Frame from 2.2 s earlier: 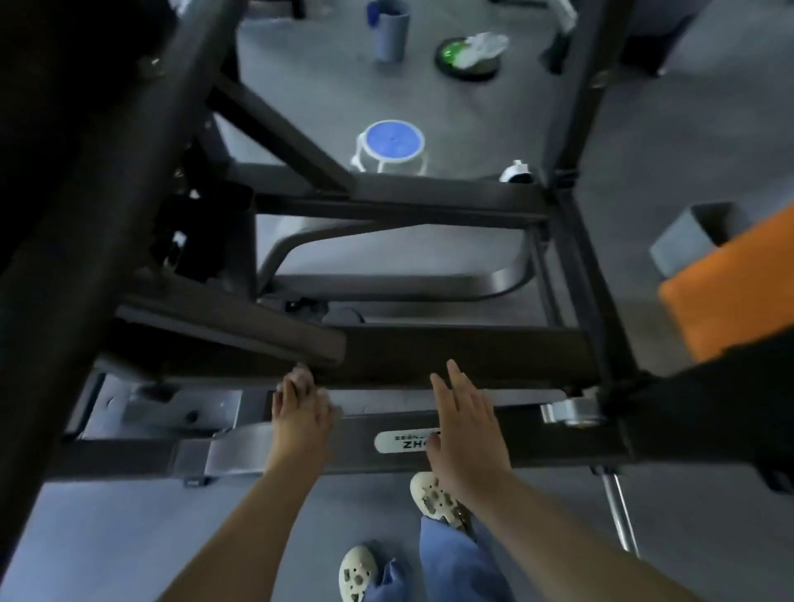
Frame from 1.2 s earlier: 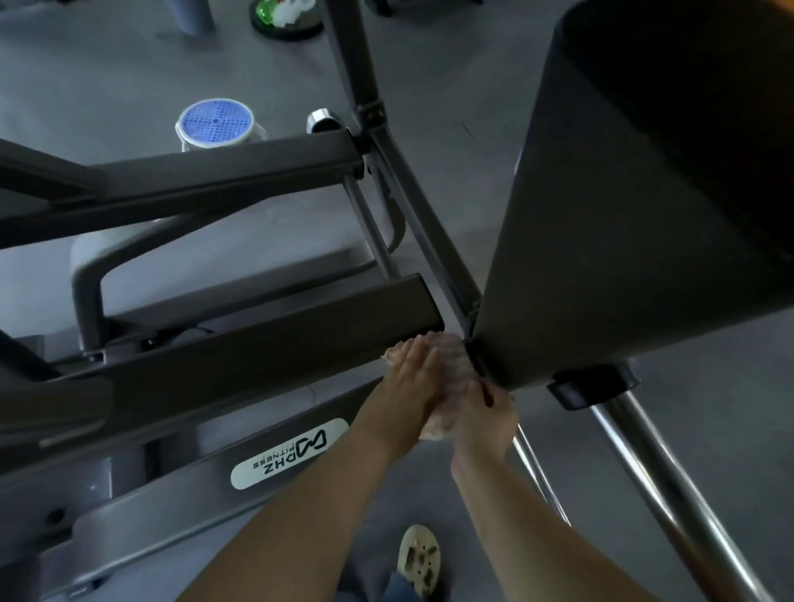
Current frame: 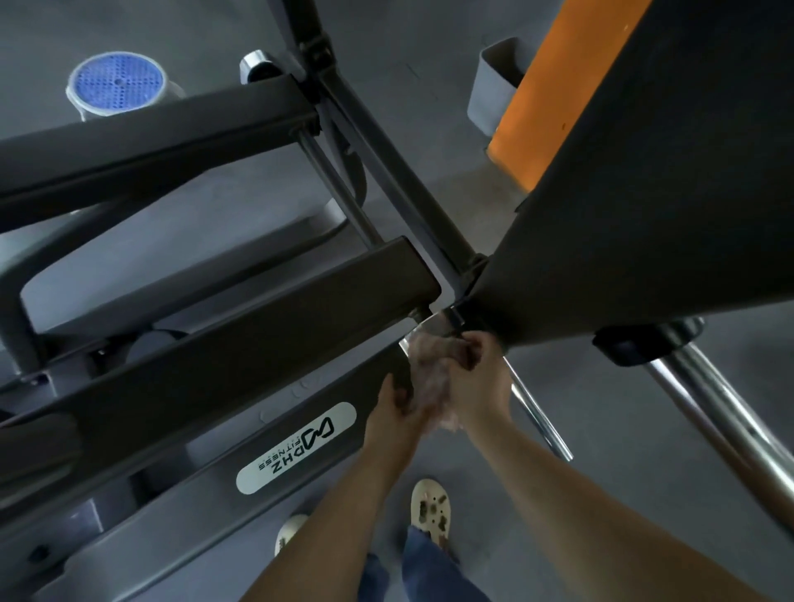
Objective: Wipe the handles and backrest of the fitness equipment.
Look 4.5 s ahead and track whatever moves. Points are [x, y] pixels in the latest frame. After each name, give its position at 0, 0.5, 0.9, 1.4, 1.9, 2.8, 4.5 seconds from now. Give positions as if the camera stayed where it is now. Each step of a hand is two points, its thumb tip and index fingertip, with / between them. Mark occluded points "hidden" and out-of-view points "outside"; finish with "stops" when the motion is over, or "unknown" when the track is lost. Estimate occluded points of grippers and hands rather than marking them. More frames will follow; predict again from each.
grayish-pink cleaning cloth: [431, 372] [414, 363] [430, 389] [413, 359] [398, 372] [394, 353] [404, 345]
left hand: [439, 392]/[414, 375] [416, 374]/[402, 361] [389, 372]/[394, 370] [382, 365]/[379, 312] [348, 386]/[369, 312] [339, 383]/[368, 312] [343, 394]/[368, 316]
right hand: [449, 357]/[457, 335] [406, 386]/[414, 374] [469, 363]/[459, 361] [437, 342]/[445, 304] [397, 328]/[430, 312] [406, 320]/[431, 307] [425, 317]/[422, 319]

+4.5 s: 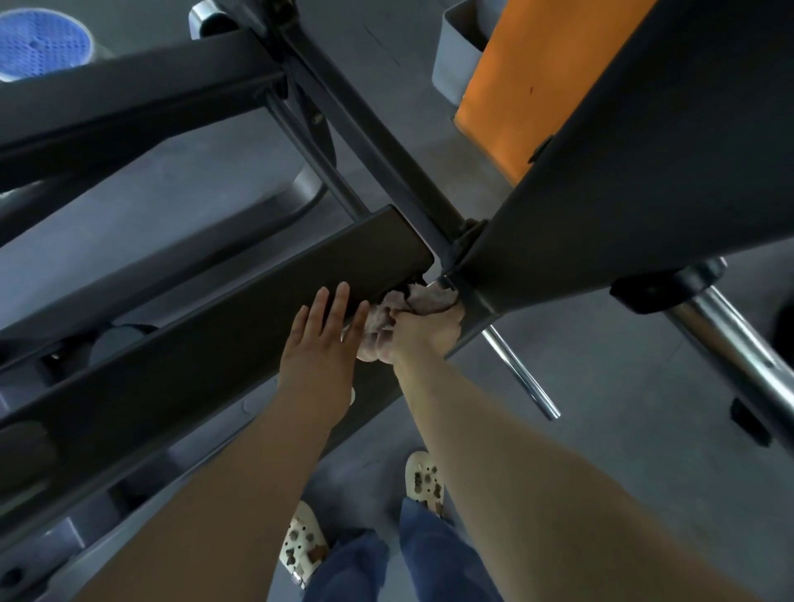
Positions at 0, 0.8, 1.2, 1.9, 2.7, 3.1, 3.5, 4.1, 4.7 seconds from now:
grayish-pink cleaning cloth: [397, 317] [398, 323] [421, 387] outside outside [728, 303] [684, 242] [721, 312] [732, 281]
left hand: [341, 370]/[362, 288] [352, 371]/[361, 291] [420, 412]/[370, 312] outside [662, 334]/[704, 321] [664, 294]/[628, 290] [697, 236]/[622, 261] [691, 257]/[668, 260] [568, 292]/[493, 334]
right hand: [417, 286]/[413, 289] [438, 321]/[419, 302] [437, 351]/[452, 347] outside outside outside [736, 285]/[701, 291] [748, 274]/[745, 290] outside/[765, 245]

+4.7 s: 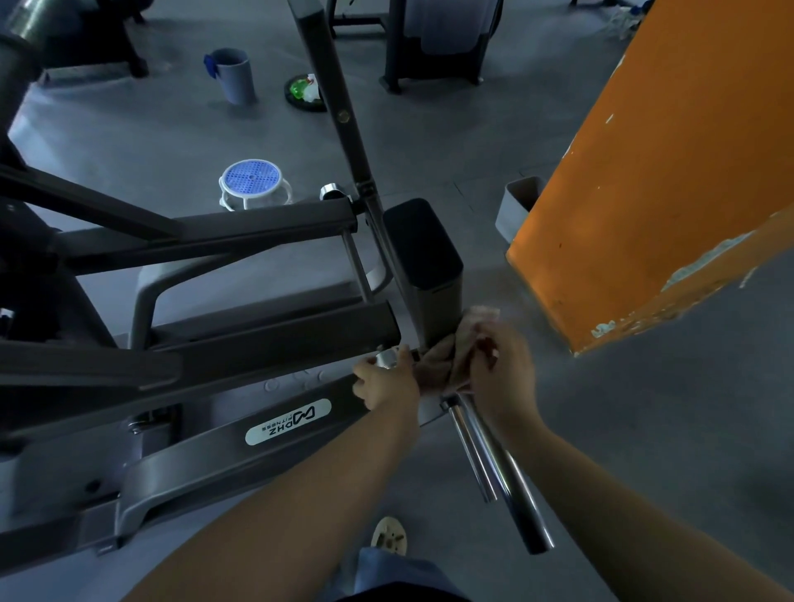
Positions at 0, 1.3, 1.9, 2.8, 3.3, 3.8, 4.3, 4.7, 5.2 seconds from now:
grayish-pink cleaning cloth: [455, 354] [450, 366] [446, 370] [451, 349] [452, 379] [518, 428] [562, 375] [516, 381] [459, 403]
left hand: [397, 345]/[376, 363] [430, 377]/[441, 365] [418, 365]/[431, 353] [426, 355]/[441, 356] [442, 387]/[459, 376] [498, 462]/[508, 433] [564, 389]/[556, 375] [499, 399]/[496, 403] [449, 416]/[452, 408]
right hand: [483, 349]/[473, 342] [423, 373]/[427, 370] [419, 351]/[431, 353] [436, 358]/[464, 332] [445, 395]/[441, 372] [509, 425]/[517, 424] [553, 383]/[550, 375] [509, 391]/[504, 381] [470, 402]/[474, 390]

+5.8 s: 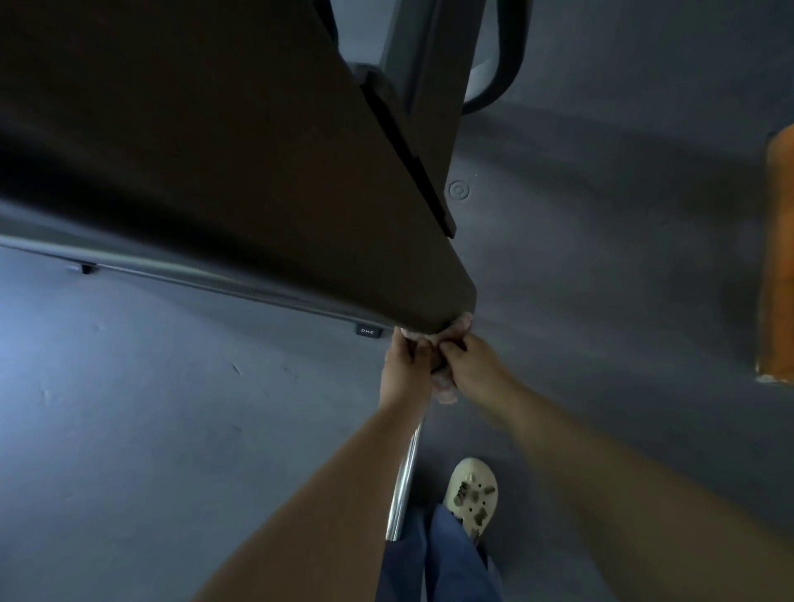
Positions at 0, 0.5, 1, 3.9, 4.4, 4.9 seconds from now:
grayish-pink cleaning cloth: [440, 351] [428, 363] [438, 369] [370, 90] [396, 123] [407, 151]
left hand: [423, 342]/[425, 329] [387, 337]/[386, 331] [398, 326]/[416, 344] [434, 72]/[365, 81] [430, 132]/[376, 193] [444, 120]/[402, 203]
right hand: [441, 343]/[434, 348] [441, 346]/[442, 345] [448, 348]/[438, 342] [349, 89]/[331, 121] [382, 102]/[386, 108] [378, 117]/[376, 133]

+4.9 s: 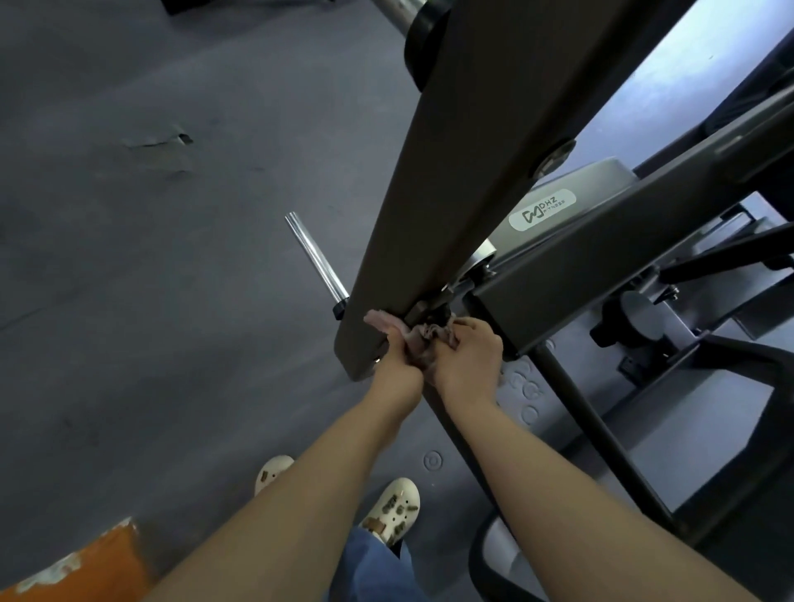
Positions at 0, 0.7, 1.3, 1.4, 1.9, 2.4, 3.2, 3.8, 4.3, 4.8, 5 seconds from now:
grayish-pink cleaning cloth: [419, 336] [418, 320] [417, 343] [412, 348] [387, 369] [378, 347] [377, 358] [556, 354] [538, 350] [556, 361] [542, 355]
left hand: [416, 362]/[402, 317] [416, 353]/[394, 310] [384, 376]/[392, 358] [392, 380]/[400, 357] [371, 378]/[373, 373] [376, 361]/[389, 351] [366, 364]/[381, 351] [497, 361]/[509, 368] [526, 369]/[533, 362] [529, 369]/[533, 363] [522, 379]/[530, 367]
right hand: [442, 333]/[442, 334] [416, 343]/[441, 285] [417, 402]/[404, 348] [401, 406]/[390, 352] [427, 398]/[407, 365] [370, 368]/[375, 343] [362, 391]/[380, 359] [559, 381]/[600, 335] [534, 359]/[562, 324] [551, 353]/[580, 327] [532, 364]/[547, 343]

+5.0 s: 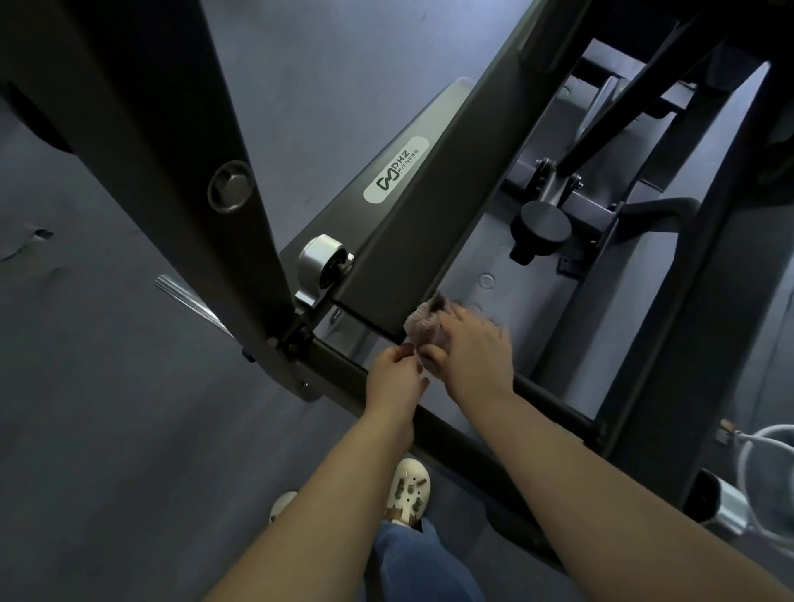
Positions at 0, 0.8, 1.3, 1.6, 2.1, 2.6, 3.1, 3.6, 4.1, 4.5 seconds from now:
grayish-pink cleaning cloth: [428, 326] [434, 357] [422, 324] [444, 364] [435, 315] [587, 413] [599, 419] [580, 425] [575, 428] [567, 432]
left hand: [414, 361]/[421, 343] [385, 374]/[383, 299] [378, 375]/[383, 301] [376, 370]/[385, 301] [400, 358]/[424, 308] [564, 419]/[571, 407] [580, 423]/[623, 393] [571, 429]/[567, 408] [562, 443]/[564, 397] [557, 440]/[561, 420]
right hand: [422, 340]/[433, 310] [422, 329]/[428, 338] [418, 330]/[426, 319] [415, 339]/[427, 335] [429, 335]/[425, 330] [568, 418]/[600, 398] [612, 474]/[647, 440] [596, 489]/[648, 440] [592, 486]/[649, 440] [591, 483]/[653, 442]

